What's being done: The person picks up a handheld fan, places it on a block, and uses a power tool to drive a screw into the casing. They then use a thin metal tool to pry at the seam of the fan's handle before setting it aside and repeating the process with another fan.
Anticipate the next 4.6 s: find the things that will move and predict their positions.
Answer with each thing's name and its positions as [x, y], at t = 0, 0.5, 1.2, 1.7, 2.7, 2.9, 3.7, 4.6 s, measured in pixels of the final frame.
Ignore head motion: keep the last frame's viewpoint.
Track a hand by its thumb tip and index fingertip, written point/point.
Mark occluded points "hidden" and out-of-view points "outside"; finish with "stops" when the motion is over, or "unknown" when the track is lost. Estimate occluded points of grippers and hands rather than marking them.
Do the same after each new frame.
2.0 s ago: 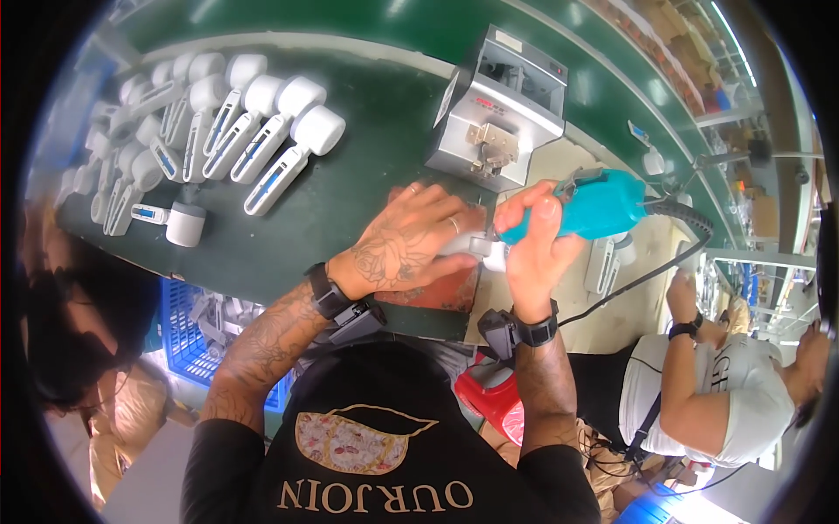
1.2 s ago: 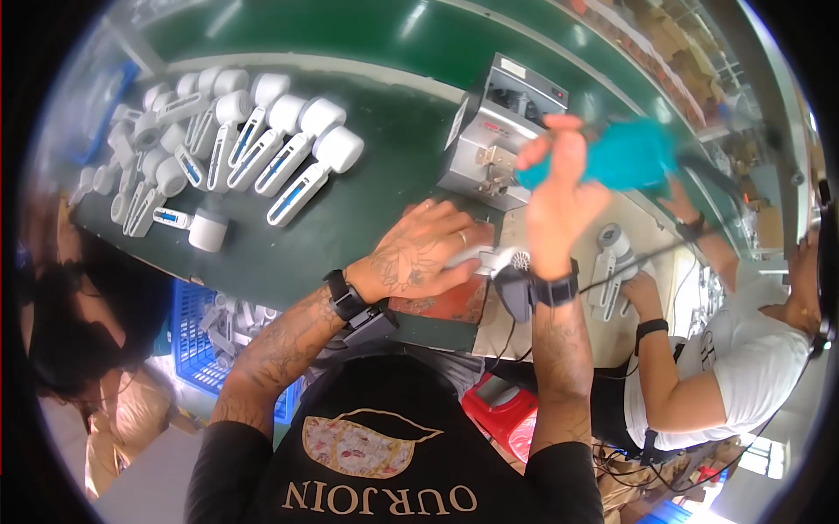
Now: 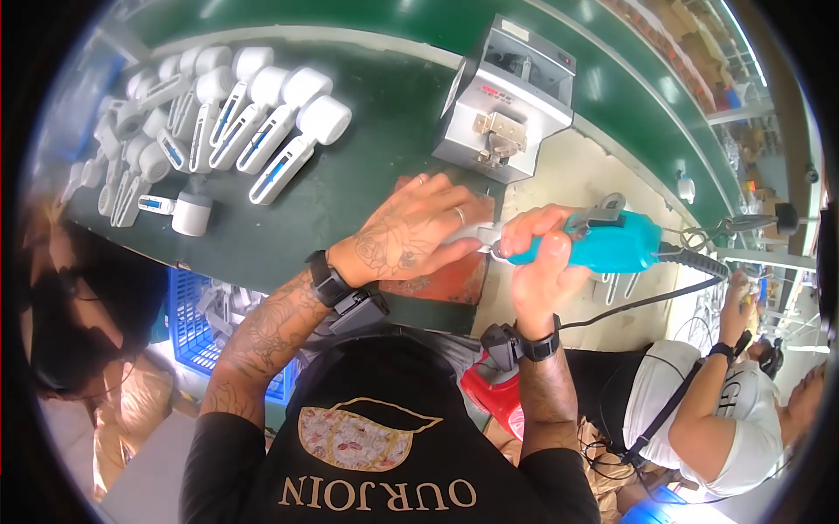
teal electric screwdriver: [593, 245] [626, 315] [603, 327] [604, 367] [635, 330] [662, 253] [620, 189] [592, 177]
white handheld fan: [482, 236] [483, 266] [100, 125] hidden hidden hidden hidden hidden
white handheld fan: hidden [613, 233] [613, 233] [613, 233] [497, 254] [494, 244] [490, 228] [483, 227]
left hand: [465, 248]/[483, 212] [451, 278]/[467, 249] [110, 112]/[123, 99] [587, 251]/[587, 232] [478, 257]/[486, 228] [473, 243]/[480, 219] [476, 241]/[487, 207] [475, 242]/[484, 208]
right hand: [553, 237]/[538, 225] [641, 327]/[591, 281] [606, 328]/[575, 288] [577, 375]/[567, 328] [626, 346]/[592, 289] [658, 254]/[612, 198] [582, 164]/[559, 153] [561, 161]/[536, 165]

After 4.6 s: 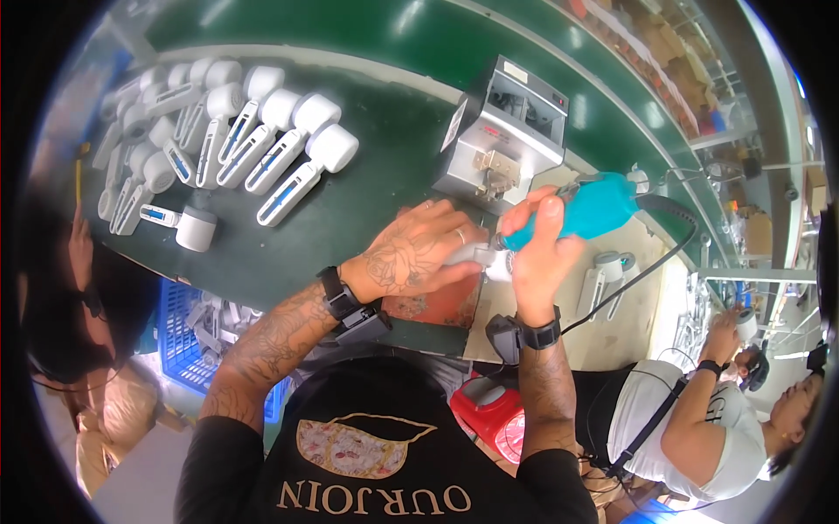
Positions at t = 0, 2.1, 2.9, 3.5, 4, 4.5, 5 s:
teal electric screwdriver: [579, 212] [612, 350] [590, 387] [599, 332] [630, 243] [577, 161] [593, 243]
white handheld fan: [477, 255] [292, 153] hidden hidden hidden hidden hidden
white handheld fan: hidden hidden [604, 279] [565, 286] [484, 278] [476, 261] [478, 264]
left hand: [469, 270]/[478, 238] [279, 199]/[266, 172] [585, 287]/[571, 264] [542, 290]/[542, 274] [472, 284]/[481, 253] [469, 279]/[480, 244] [469, 278]/[480, 245]
right hand: [553, 198]/[530, 201] [637, 359]/[601, 325] [567, 399]/[552, 352] [581, 321]/[579, 300] [622, 233]/[583, 194] [553, 149]/[531, 146] [569, 231]/[545, 209]

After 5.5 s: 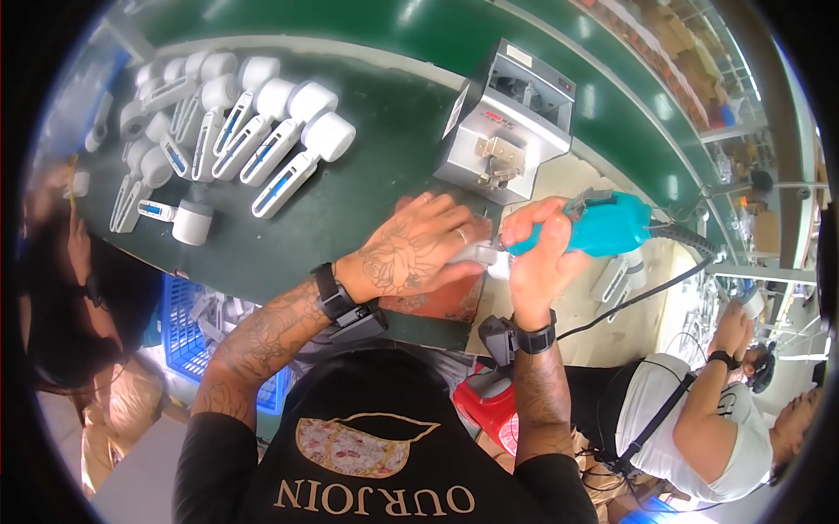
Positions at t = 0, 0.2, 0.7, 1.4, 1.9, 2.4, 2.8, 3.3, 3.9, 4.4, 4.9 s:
teal electric screwdriver: [587, 227] [593, 213] [592, 154] [593, 267] [583, 253] [609, 342] [601, 356] [611, 378] [606, 399] [650, 331] [594, 148]
white handheld fan: [480, 253] [484, 256] [480, 255] [481, 255] [472, 255] [158, 108] [135, 94] hidden hidden hidden hidden
white handheld fan: hidden hidden hidden hidden hidden [612, 249] [612, 249] [612, 249] [606, 227] [501, 265] [486, 253]
left hand: [474, 269]/[482, 234] [473, 269]/[483, 233] [466, 266]/[486, 232] [465, 265]/[485, 234] [461, 269]/[476, 238] [163, 131]/[162, 128] [151, 83]/[140, 77] [542, 245]/[521, 230] [602, 243]/[590, 229] [477, 269]/[475, 249] [476, 270]/[489, 237]
right hand: [560, 218]/[539, 214] [572, 197]/[545, 190] [561, 138]/[537, 140] [566, 257]/[544, 237] [566, 247]/[540, 236] [634, 349]/[592, 319] [606, 371]/[570, 326] [600, 395]/[576, 342] [591, 413]/[577, 364] [656, 340]/[614, 275] [565, 128]/[545, 122]

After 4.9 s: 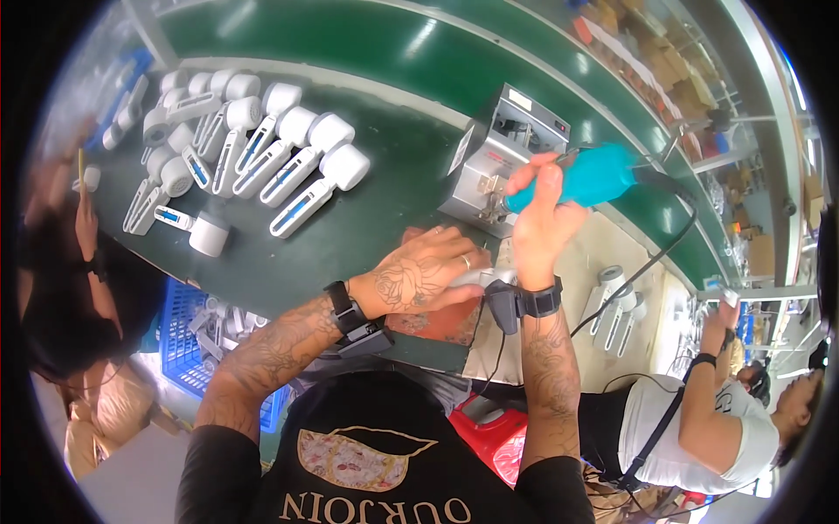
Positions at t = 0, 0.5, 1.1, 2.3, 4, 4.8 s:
teal electric screwdriver: [579, 179] [583, 171] [592, 240] [575, 178] [610, 339] [580, 326]
white handheld fan: [482, 278] [480, 274] [483, 278] [483, 276] [308, 195] [122, 162]
left hand: [473, 294]/[485, 264] [470, 289]/[484, 259] [472, 292]/[483, 261] [468, 288]/[483, 262] [301, 226]/[290, 201] [128, 168]/[118, 174]
right hand: [554, 162]/[537, 158] [554, 154]/[538, 153] [569, 228]/[546, 215] [550, 167]/[532, 166] [622, 345]/[589, 312] [565, 326]/[553, 300]

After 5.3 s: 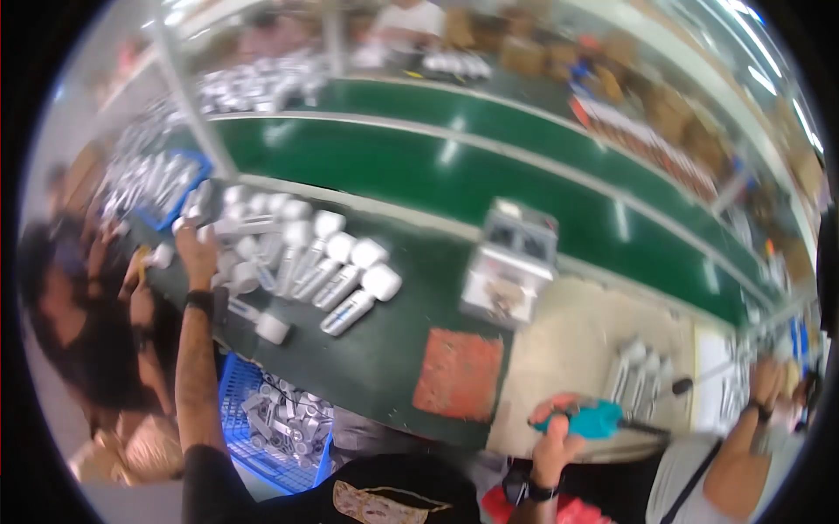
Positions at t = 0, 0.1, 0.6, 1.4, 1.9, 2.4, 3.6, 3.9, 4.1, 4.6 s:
teal electric screwdriver: [581, 419] [578, 416] [584, 455] [611, 392] [587, 296] [550, 271] [571, 324] [565, 327] [571, 329] [562, 333]
white handheld fan: [624, 369] [624, 369] [620, 350] [517, 367] [497, 361] [487, 360] [491, 360] [487, 361] [489, 362] [486, 370]
left hand: [208, 226]/[197, 219] [235, 207]/[227, 192] [627, 363]/[606, 343] [496, 378]/[509, 359] [486, 371]/[491, 348] [482, 371]/[493, 346] [483, 372]/[495, 347] [482, 373]/[494, 349] [484, 372]/[494, 348] [480, 366]/[489, 356]
right hand: [558, 415]/[559, 398] [542, 408]/[548, 395] [548, 455]/[557, 433] [601, 388]/[591, 361] [571, 287]/[547, 272] [528, 265]/[515, 268] [554, 320]/[539, 310] [543, 323]/[534, 313] [568, 331]/[543, 314] [558, 336]/[530, 318]

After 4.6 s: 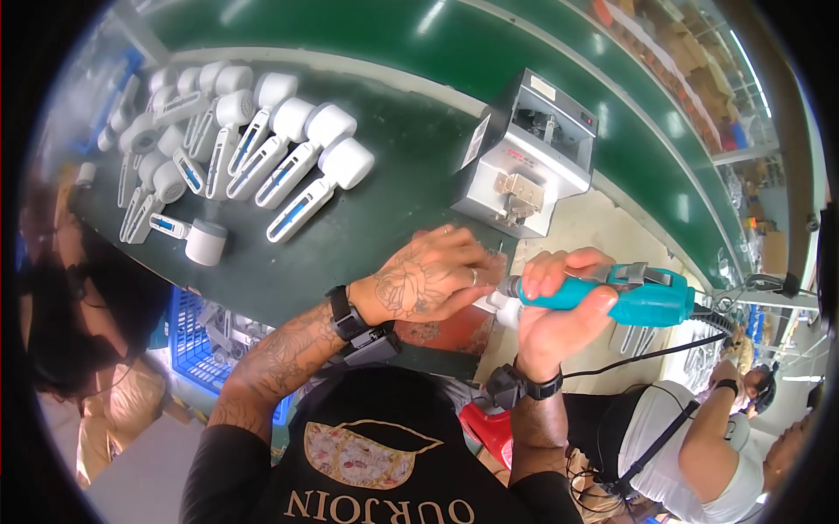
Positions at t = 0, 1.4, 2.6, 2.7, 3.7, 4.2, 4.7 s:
teal electric screwdriver: [616, 295] [604, 296] [616, 225] [621, 247] [604, 310] [624, 376] [580, 374]
white handheld fan: [490, 301] [493, 295] [495, 283] [495, 284] [496, 281] [229, 145] hidden
left hand: [481, 293]/[493, 280] [485, 308]/[492, 275] [479, 291]/[494, 264] [479, 291]/[495, 264] [481, 296]/[507, 264] [228, 186]/[226, 164] [212, 122]/[199, 83]
right hand: [619, 304]/[570, 256] [583, 287]/[561, 266] [580, 203]/[556, 196] [592, 226]/[565, 213] [571, 306]/[555, 287] [644, 382]/[611, 349] [551, 370]/[548, 348]

